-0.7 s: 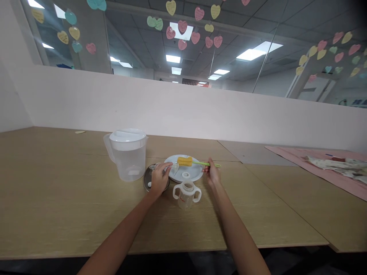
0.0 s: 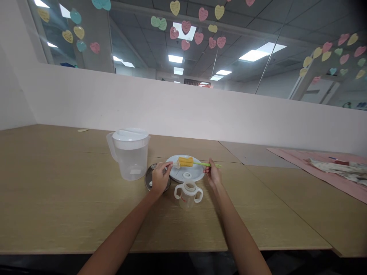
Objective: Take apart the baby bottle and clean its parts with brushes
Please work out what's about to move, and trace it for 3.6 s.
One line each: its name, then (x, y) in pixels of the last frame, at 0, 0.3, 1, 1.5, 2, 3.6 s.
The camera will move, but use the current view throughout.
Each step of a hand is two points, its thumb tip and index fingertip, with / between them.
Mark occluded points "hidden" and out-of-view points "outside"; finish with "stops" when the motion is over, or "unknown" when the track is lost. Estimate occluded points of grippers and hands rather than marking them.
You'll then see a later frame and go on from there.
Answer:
yellow sponge brush with green handle: (194, 163) (196, 165) (197, 171) (196, 169) hidden (196, 167)
white bottle collar ring: (188, 175) (188, 175) (188, 175) (188, 175) (180, 169) (180, 168)
clear bottle cap: (176, 165) (172, 165) (165, 166) (160, 167) stops
left hand: (171, 166)/(173, 164) (164, 165)/(169, 164) (163, 169)/(166, 168) (181, 176)/(183, 172) (179, 174)/(178, 170) (181, 173)/(179, 163)

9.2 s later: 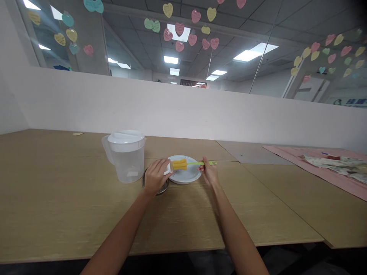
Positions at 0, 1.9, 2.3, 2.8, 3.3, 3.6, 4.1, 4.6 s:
yellow sponge brush with green handle: (190, 164) hidden hidden hidden hidden hidden (203, 181) (203, 181)
clear baby bottle with white handles: (166, 168) (186, 189) stops
clear bottle nipple with straw: hidden (149, 179) (149, 179) hidden hidden hidden (169, 163) (172, 166)
thin wire straw brush: hidden (180, 166) (180, 166) (180, 166) (177, 170) (182, 164) (192, 134) (175, 146)
left hand: (172, 172)/(171, 161) (194, 194)/(188, 178) (165, 166)/(165, 165) (155, 177)/(155, 174) (155, 177)/(154, 177) (151, 174)/(154, 172) (167, 165)/(169, 163) (173, 170)/(175, 171)

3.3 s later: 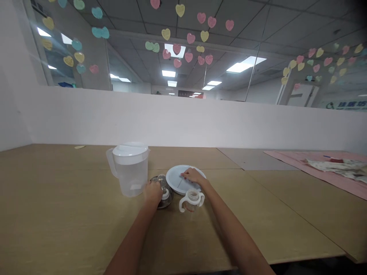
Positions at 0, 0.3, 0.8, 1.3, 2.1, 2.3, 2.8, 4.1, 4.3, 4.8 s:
clear bottle nipple with straw: hidden hidden (176, 174) (179, 177) (177, 178) (178, 178) (180, 178) (179, 180) (179, 182) (175, 179)
thin wire straw brush: (181, 180) (186, 174) (196, 144) (181, 156) (183, 158) (188, 159) (187, 161) (180, 172) stops
left hand: (159, 188)/(158, 188) (155, 185)/(158, 183) (172, 176)/(174, 174) (178, 181)/(179, 182) (179, 181)/(181, 181) (179, 181)/(181, 181) (180, 181)/(182, 181) (181, 183)/(182, 188) (181, 183)/(182, 188) (178, 179)/(179, 182)
right hand: (183, 175)/(184, 179) (185, 166)/(183, 165) (191, 149)/(191, 147) (176, 159)/(179, 159) (181, 164)/(183, 164) (185, 165)/(184, 166) (183, 168)/(179, 168) (175, 161)/(179, 172) (174, 164)/(178, 174) (175, 176)/(179, 181)

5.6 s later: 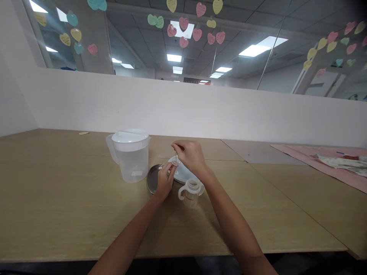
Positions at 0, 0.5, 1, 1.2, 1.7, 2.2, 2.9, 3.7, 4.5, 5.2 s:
clear bottle nipple with straw: (174, 164) (176, 164) (179, 168) (182, 170) (181, 168) (175, 167) (180, 172) (183, 162) (190, 173) (191, 151)
thin wire straw brush: (177, 157) (180, 153) (185, 153) (186, 155) (189, 151) (204, 144) (190, 164) hidden hidden hidden
left hand: (175, 166)/(177, 169) (178, 167)/(180, 168) (180, 168)/(183, 168) (181, 171)/(184, 172) (182, 170)/(184, 167) (177, 169)/(178, 168) (180, 172)/(180, 172) (179, 170)/(180, 170) (197, 195)/(196, 180) (196, 195)/(189, 177)
right hand: (174, 145)/(172, 150) (181, 138)/(178, 144) (192, 133)/(189, 135) (188, 136)/(184, 137) (196, 131)/(191, 128) (214, 131)/(212, 128) (201, 156)/(197, 155) (182, 166)/(181, 165) (190, 176)/(188, 176) (191, 155)/(191, 156)

